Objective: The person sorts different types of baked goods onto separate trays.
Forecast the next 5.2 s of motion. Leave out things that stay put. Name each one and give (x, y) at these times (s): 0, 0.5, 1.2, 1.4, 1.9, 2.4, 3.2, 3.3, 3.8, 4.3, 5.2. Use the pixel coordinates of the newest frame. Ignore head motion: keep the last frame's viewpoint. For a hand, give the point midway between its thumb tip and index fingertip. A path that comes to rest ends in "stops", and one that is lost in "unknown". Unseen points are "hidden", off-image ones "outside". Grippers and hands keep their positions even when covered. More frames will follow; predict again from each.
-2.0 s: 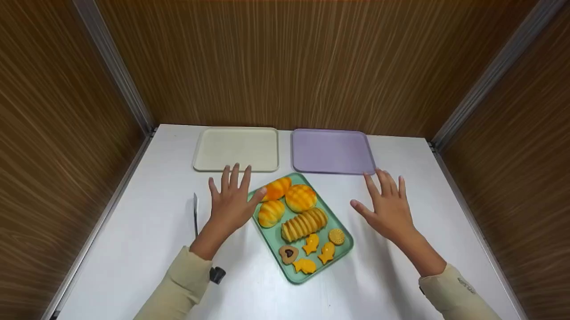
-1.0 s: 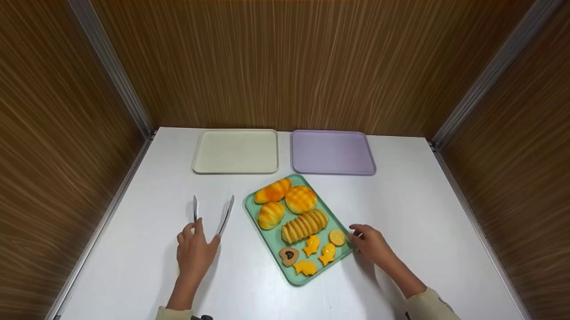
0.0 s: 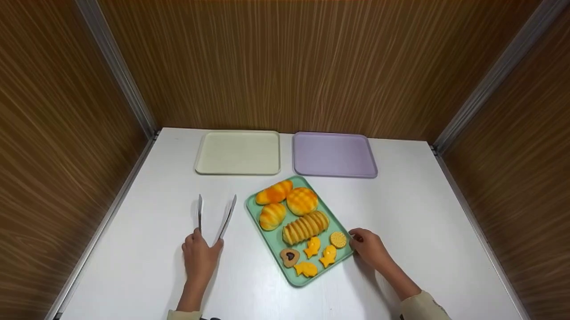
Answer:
metal tongs: (211, 228) (218, 226) (251, 228) (252, 228) (254, 230) (256, 230) (254, 229) (254, 229) (252, 221) (247, 203) (251, 172)
small yellow croissant: (273, 216) (273, 216) (273, 216) (273, 216) (273, 216) (273, 216) (273, 214) (273, 214) (271, 206) (265, 189) (264, 161)
left hand: (215, 232) (219, 232) (246, 238) (247, 239) (249, 241) (250, 241) (249, 240) (249, 240) (248, 232) (244, 215) (250, 183)

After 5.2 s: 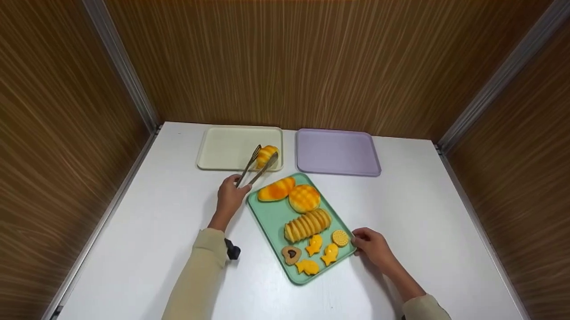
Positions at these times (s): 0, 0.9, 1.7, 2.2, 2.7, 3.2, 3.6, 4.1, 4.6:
metal tongs: (254, 169) (259, 167) (254, 187) (253, 201) (254, 205) (255, 204) (255, 204) (251, 200) (239, 185)
long orange bread roll: (277, 189) (277, 189) (277, 189) (277, 189) (277, 189) (277, 191) (277, 191) (274, 185) (259, 167)
left hand: (252, 179) (259, 175) (249, 196) (247, 210) (247, 213) (249, 210) (249, 210) (246, 207) (237, 195)

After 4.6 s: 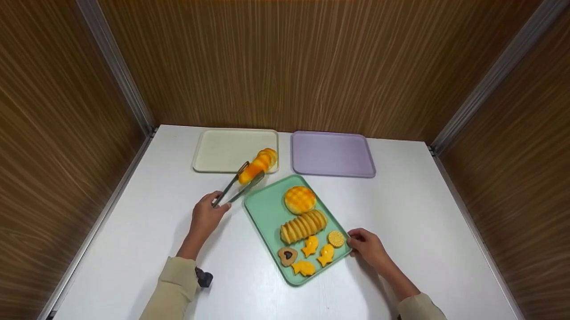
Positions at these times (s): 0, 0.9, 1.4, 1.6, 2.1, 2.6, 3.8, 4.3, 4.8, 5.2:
metal tongs: (235, 187) (234, 166) (234, 165) (232, 165) (235, 174) (250, 198) (269, 211) (272, 207) (275, 204) (279, 203)
long orange bread roll: (255, 169) (246, 151) stops
left hand: (233, 197) (233, 174) (234, 174) (232, 174) (232, 184) (244, 206) (260, 213) (262, 208) (266, 205) (271, 204)

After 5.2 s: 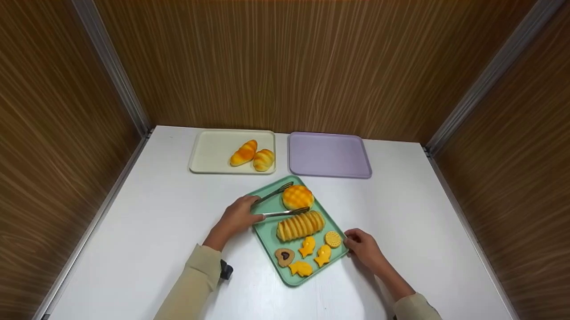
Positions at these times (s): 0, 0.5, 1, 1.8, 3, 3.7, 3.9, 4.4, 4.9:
metal tongs: (276, 204) (278, 203) (272, 202) (237, 188) (206, 170) (206, 168) (206, 166) (217, 174) (249, 195)
round crosshatched bun: (298, 197) (298, 197) (294, 193) (258, 172) (214, 152) stops
left hand: (268, 205) (270, 205) (265, 203) (234, 194) (207, 176) (208, 173) (209, 172) (217, 183) (242, 204)

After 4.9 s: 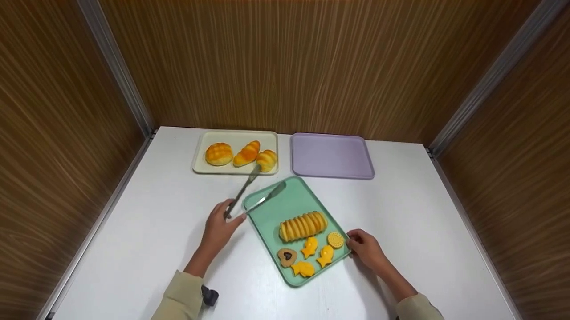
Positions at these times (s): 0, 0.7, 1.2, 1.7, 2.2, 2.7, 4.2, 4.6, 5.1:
metal tongs: (252, 196) (269, 233) (269, 235) (271, 236) (268, 234) (241, 218) (216, 179) (215, 173) (215, 171)
ridged bread loaf: (303, 227) (303, 227) (303, 227) (302, 226) (300, 224) (272, 201) (237, 162) (235, 156) (232, 156)
left hand: (245, 205) (264, 235) (263, 238) (263, 239) (260, 239) (235, 225) (214, 185) (214, 177) (214, 176)

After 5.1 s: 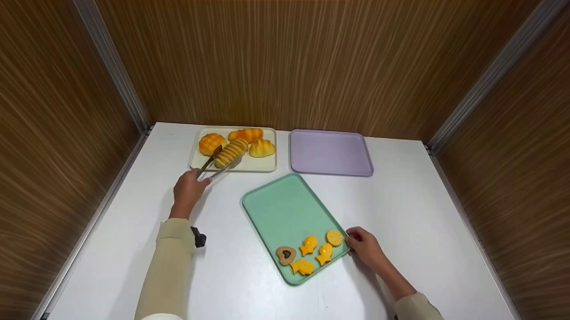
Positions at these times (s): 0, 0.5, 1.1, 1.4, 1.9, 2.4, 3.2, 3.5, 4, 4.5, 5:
metal tongs: (213, 168) (215, 169) (210, 172) (221, 182) (261, 209) (278, 239) (281, 246) (281, 244) (281, 242) (282, 233) (282, 219)
yellow fish-shaped cookie: (308, 244) (308, 244) (308, 244) (308, 244) (308, 244) (308, 244) (309, 240) (309, 237) (308, 234) (308, 223) (308, 208)
left hand: (212, 174) (215, 176) (209, 181) (220, 188) (253, 215) (270, 243) (273, 249) (273, 248) (273, 246) (273, 238) (274, 224)

